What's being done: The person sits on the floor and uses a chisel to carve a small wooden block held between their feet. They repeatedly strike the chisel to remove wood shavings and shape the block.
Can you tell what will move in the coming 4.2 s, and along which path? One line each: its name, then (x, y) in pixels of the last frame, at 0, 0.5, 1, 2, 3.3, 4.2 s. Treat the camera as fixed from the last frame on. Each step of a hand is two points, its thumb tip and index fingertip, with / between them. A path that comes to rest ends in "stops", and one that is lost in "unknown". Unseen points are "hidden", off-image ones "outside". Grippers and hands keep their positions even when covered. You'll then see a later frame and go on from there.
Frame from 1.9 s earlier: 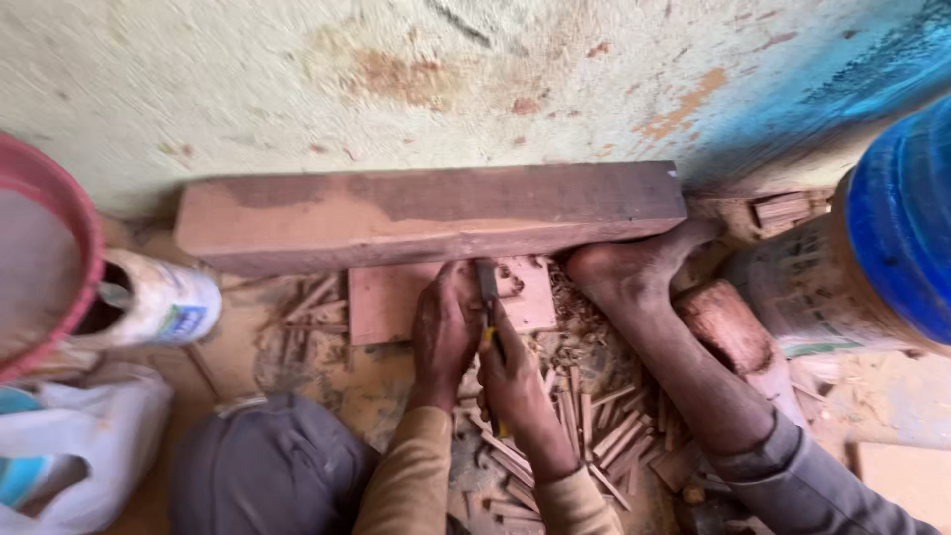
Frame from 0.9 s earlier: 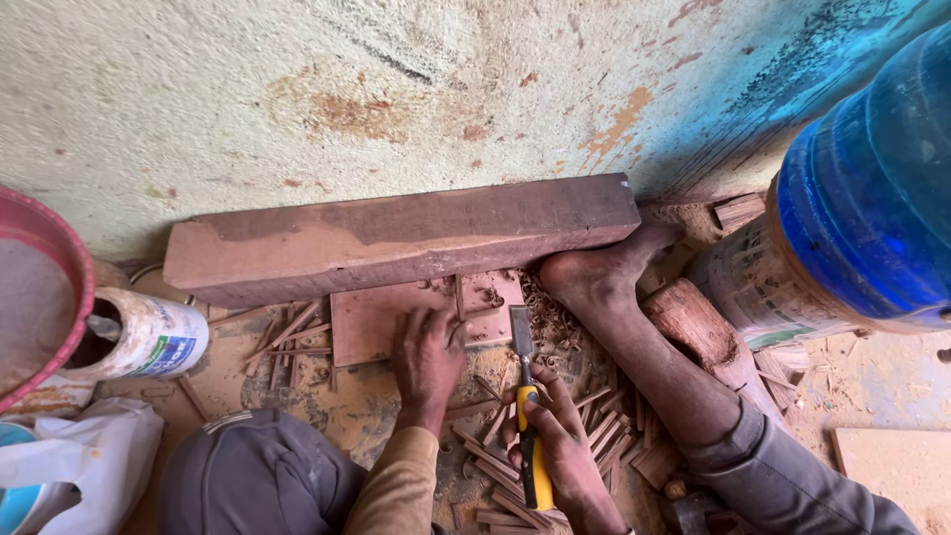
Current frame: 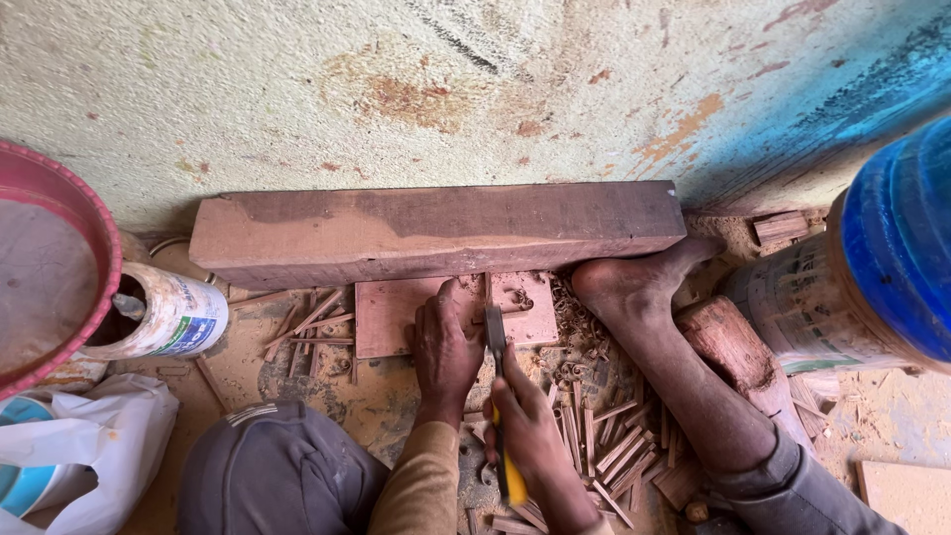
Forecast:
chisel with yellow and black handle: (502, 395) (499, 366) (499, 371) (556, 425) (507, 416) (503, 412)
left hand: (498, 317)/(451, 278) (491, 315)/(455, 277) (487, 312)/(451, 274) (492, 318)/(483, 314) (494, 324)/(451, 288) (494, 327)/(452, 286)
right hand: (497, 383)/(508, 347) (497, 359)/(501, 328) (497, 358)/(504, 330) (541, 425)/(574, 372) (503, 396)/(515, 362) (507, 433)/(519, 389)

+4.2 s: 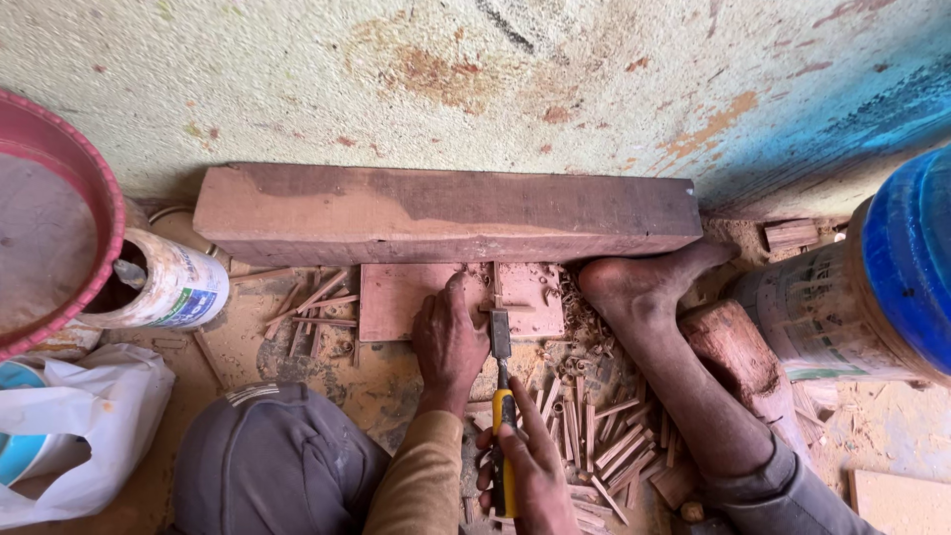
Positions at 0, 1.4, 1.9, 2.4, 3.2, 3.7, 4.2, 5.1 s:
chisel with yellow and black handle: (504, 404) (499, 342) (546, 395) (540, 399) (507, 381) (506, 376) (514, 395) (543, 370)
left hand: (497, 317)/(457, 273) (500, 307)/(452, 269) (498, 316)/(469, 272) (499, 322)/(477, 301) (482, 321)/(454, 273) (480, 321)/(458, 275) (489, 317)/(457, 271) (504, 319)/(484, 289)
right hand: (508, 426)/(520, 382) (504, 363)/(507, 333) (558, 417)/(555, 375) (548, 419)/(553, 379) (516, 401)/(521, 367) (511, 391)/(515, 356) (521, 404)/(522, 371) (555, 380)/(553, 347)

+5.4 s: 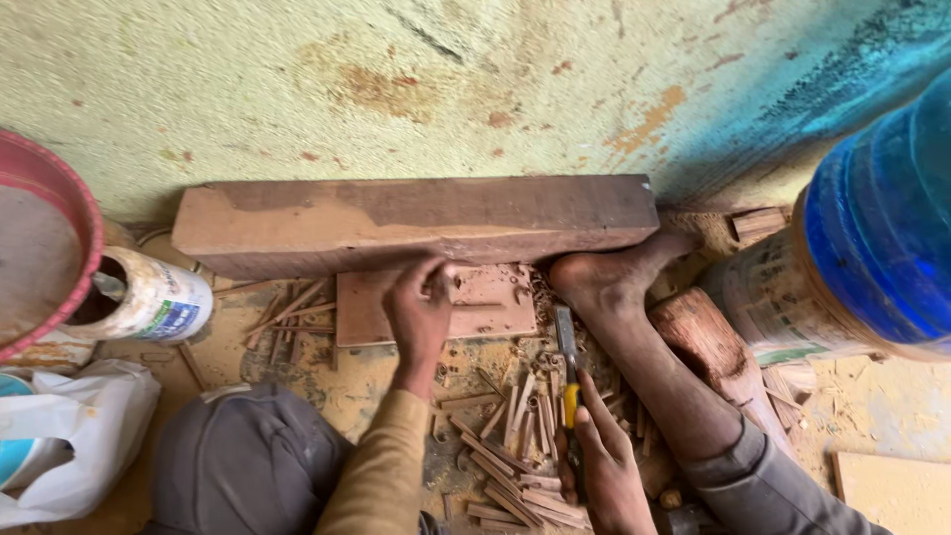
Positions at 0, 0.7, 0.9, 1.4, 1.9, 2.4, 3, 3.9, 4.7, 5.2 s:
chisel with yellow and black handle: (571, 398) (536, 384) (508, 384) (489, 384) (484, 389) (476, 374) (474, 357) (515, 348) (489, 386) (478, 373)
small wooden stick: (447, 279) (469, 283) (460, 284) (459, 283) (461, 286) (461, 285) (461, 279) (462, 276) (467, 282) (465, 290)
left hand: (449, 271)/(447, 261) (457, 283)/(452, 267) (468, 335)/(443, 280) (465, 324)/(433, 270) (460, 319)/(422, 264) (466, 313)/(423, 264) (465, 314)/(424, 262) (470, 302)/(461, 288) (466, 316)/(424, 264) (459, 322)/(424, 271)
right hand: (578, 404)/(585, 375) (541, 399)/(545, 365) (515, 402)/(519, 366) (493, 398)/(503, 366) (485, 406)/(494, 367) (484, 394)/(490, 363) (479, 377)/(484, 343) (521, 356)/(530, 326) (490, 395)/(500, 364) (479, 379)/(487, 345)

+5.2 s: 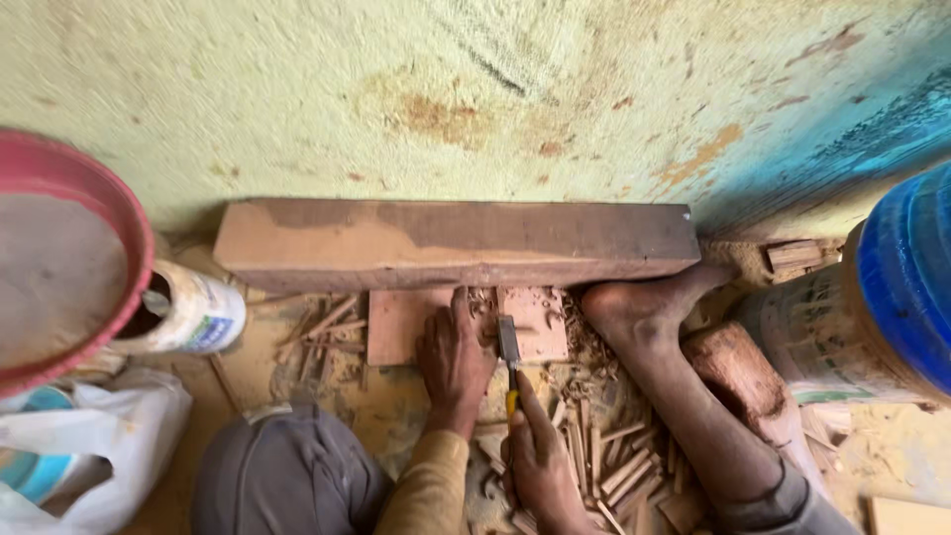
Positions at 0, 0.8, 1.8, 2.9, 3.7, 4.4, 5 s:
chisel with yellow and black handle: (514, 398) (514, 387) (533, 378) (519, 371) (519, 385) (572, 429) (585, 417)
left hand: (491, 339)/(458, 284) (486, 335)/(460, 275) (496, 323)/(482, 288) (513, 328)/(464, 269) (504, 334)/(457, 274) (496, 325)/(484, 291) (490, 289)/(490, 276)
right hand: (516, 405)/(525, 368) (519, 408)/(524, 370) (537, 389)/(547, 353) (523, 385)/(530, 349) (518, 381)/(526, 343) (581, 433)/(587, 389) (589, 421)/(596, 381)

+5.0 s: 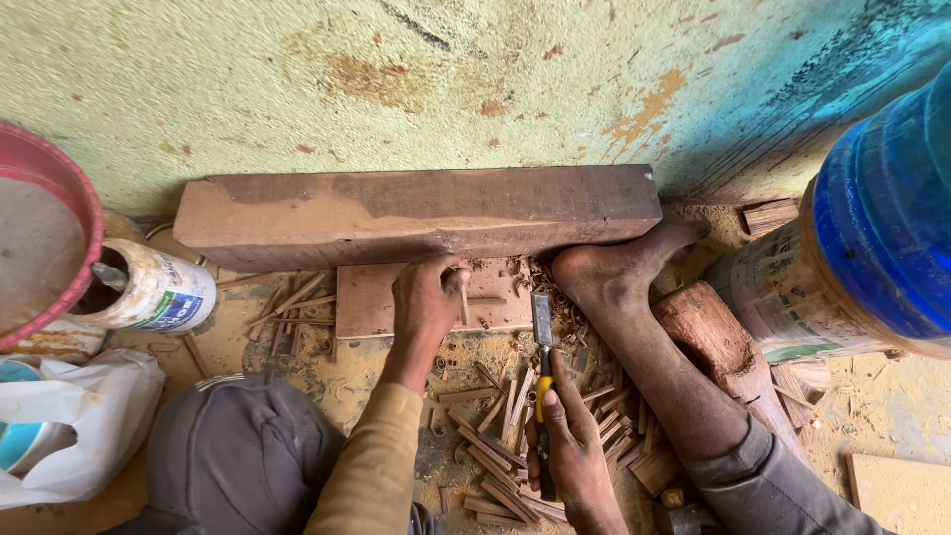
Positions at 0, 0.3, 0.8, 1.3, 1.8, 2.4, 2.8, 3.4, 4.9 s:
chisel with yellow and black handle: (545, 386) (538, 388) (503, 391) (487, 386) (476, 367) (490, 332) (512, 376) (488, 388) (537, 347)
small wooden stick: (464, 302) (469, 293) (468, 288) (472, 284) (470, 279) (479, 280) (465, 281) (475, 281) (473, 285)
left hand: (459, 274)/(458, 262) (456, 266)/(454, 263) (472, 325)/(441, 276) (465, 314)/(430, 261) (472, 309)/(429, 260) (479, 302)/(456, 271) (469, 304)/(457, 303) (472, 317)/(433, 261) (481, 312)/(458, 282)
right hand: (545, 389)/(558, 353) (540, 392)/(551, 359) (496, 420)/(512, 372) (485, 407)/(500, 363) (470, 376)/(487, 340) (489, 344)/(500, 310) (509, 390)/(525, 351) (483, 399)/(500, 362) (543, 348)/(543, 317)

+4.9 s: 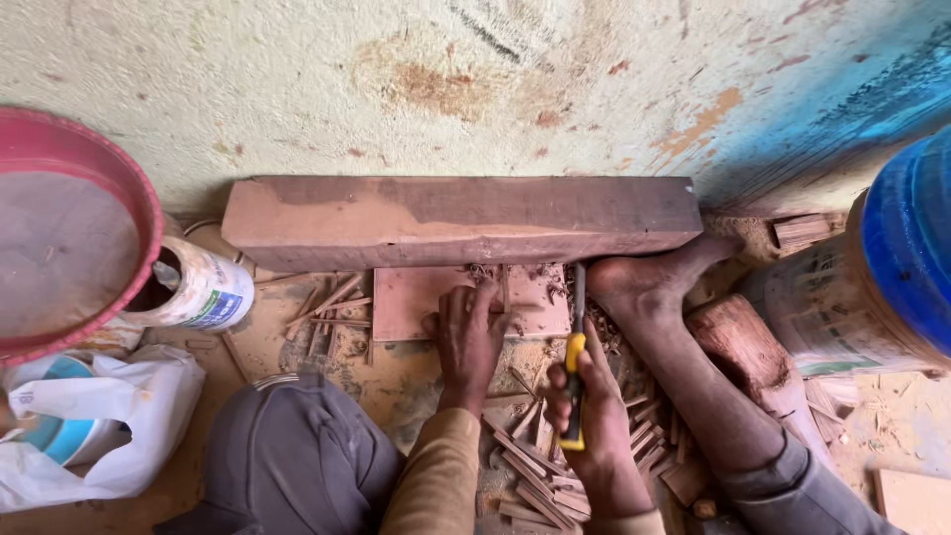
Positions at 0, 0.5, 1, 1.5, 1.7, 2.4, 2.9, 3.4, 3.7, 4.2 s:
chisel with yellow and black handle: (575, 354) (544, 389) (521, 388) (512, 365) (515, 379) (513, 361) (516, 360) (516, 341) (560, 389) (543, 390)
left hand: (512, 316)/(490, 285) (513, 315)/(472, 291) (500, 323)/(462, 268) (489, 318)/(462, 271) (491, 317)/(464, 269) (488, 312)/(461, 271) (512, 296)/(460, 269) (507, 302)/(473, 277) (502, 305)/(486, 297) (517, 321)/(476, 277)
right hand: (583, 355)/(580, 323) (543, 399)/(554, 360) (517, 396)/(528, 359) (508, 382)/(521, 343) (512, 387)/(525, 345) (514, 371)/(523, 336) (519, 358)/(527, 328) (518, 341)/(525, 309) (558, 390)/(571, 352) (540, 401)/(551, 362)

